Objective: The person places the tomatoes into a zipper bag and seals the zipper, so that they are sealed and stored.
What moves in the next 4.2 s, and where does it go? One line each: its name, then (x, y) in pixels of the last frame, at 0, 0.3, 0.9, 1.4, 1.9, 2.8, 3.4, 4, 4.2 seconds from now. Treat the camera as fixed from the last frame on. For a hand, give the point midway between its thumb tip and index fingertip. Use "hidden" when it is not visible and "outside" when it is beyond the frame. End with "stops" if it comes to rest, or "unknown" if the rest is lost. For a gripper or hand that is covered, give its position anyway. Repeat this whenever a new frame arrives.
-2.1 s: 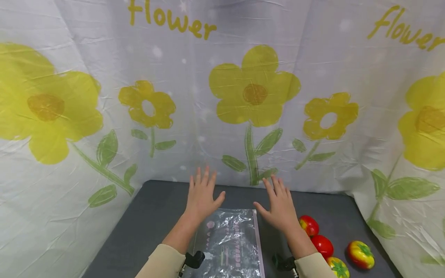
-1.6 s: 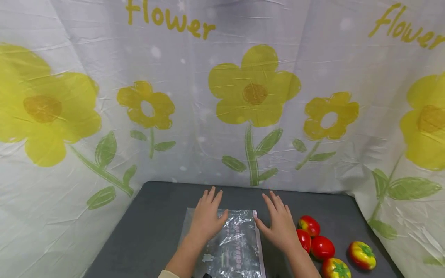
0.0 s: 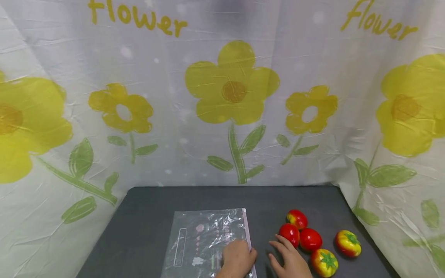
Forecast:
clear plastic zipper bag: (207, 244) (207, 243) (203, 244) (198, 245) (193, 245) (204, 241) (196, 244) stops
left hand: (245, 251) (242, 251) (237, 248) (232, 244) (228, 245) (202, 236) (213, 235) stops
right hand: (263, 250) (260, 252) (245, 254) (239, 259) (236, 262) (246, 255) (244, 249) (264, 238) (276, 238)

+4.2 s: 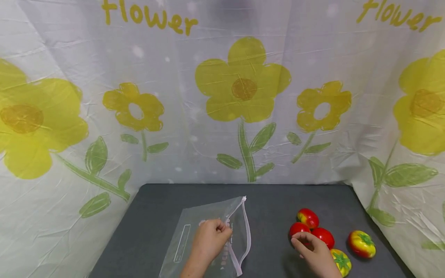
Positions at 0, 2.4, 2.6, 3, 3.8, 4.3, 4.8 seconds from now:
yellow-red tomato with green leaves: (340, 263) (335, 253) (324, 249) (306, 242) (270, 234) (249, 234) (239, 238)
right hand: (286, 237) (330, 252) (319, 246) (300, 240) (264, 231) (246, 235) (234, 238)

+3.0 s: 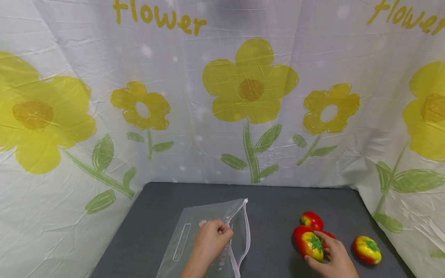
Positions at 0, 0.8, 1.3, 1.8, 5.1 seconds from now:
yellow-red tomato with green leaves: (310, 246) (274, 236) (252, 235) (242, 239) (236, 247)
right hand: (304, 243) (268, 233) (250, 236) (238, 239) unknown

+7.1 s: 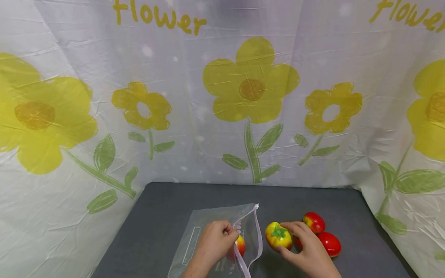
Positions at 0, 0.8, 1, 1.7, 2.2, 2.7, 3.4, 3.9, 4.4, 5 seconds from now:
yellow-red pepper-like tomato with green stem: (279, 236) (254, 244) (253, 242) (251, 250) stops
red tomato with yellow end: (330, 245) (330, 245) (330, 245) (330, 245) (330, 245) (328, 244) (329, 245) (334, 246) (336, 241) (311, 236)
right hand: (273, 236) (250, 243) (247, 243) (258, 239) (285, 237) (322, 237) (324, 241) (331, 244) (331, 238) (308, 234)

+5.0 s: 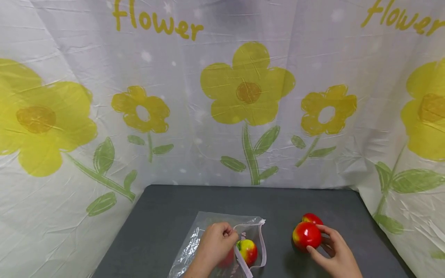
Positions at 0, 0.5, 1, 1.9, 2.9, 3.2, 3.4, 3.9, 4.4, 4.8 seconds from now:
red tomato with yellow end: (307, 236) (287, 238) (269, 247) (253, 251) (246, 252) stops
right hand: (305, 235) (284, 235) (269, 248) (254, 250) (254, 253) (261, 248) (269, 244) (295, 235) (299, 237) (299, 238)

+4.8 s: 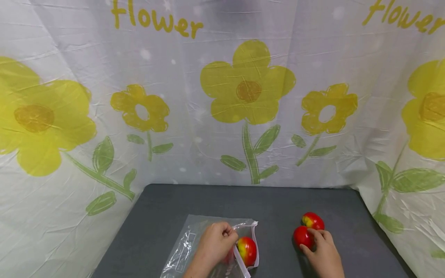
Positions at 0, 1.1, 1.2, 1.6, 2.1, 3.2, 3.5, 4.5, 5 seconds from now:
clear plastic zipper bag: (209, 247) (209, 248) (209, 248) (209, 249) (211, 249) (200, 249) stops
red tomato with yellow end: (304, 238) (296, 237) (293, 237) (279, 241) (267, 249) (244, 257) (241, 259) (242, 250) (242, 250)
right hand: (300, 238) (292, 237) (290, 236) (279, 240) (269, 246) (245, 252) (242, 255) (248, 255) (271, 236)

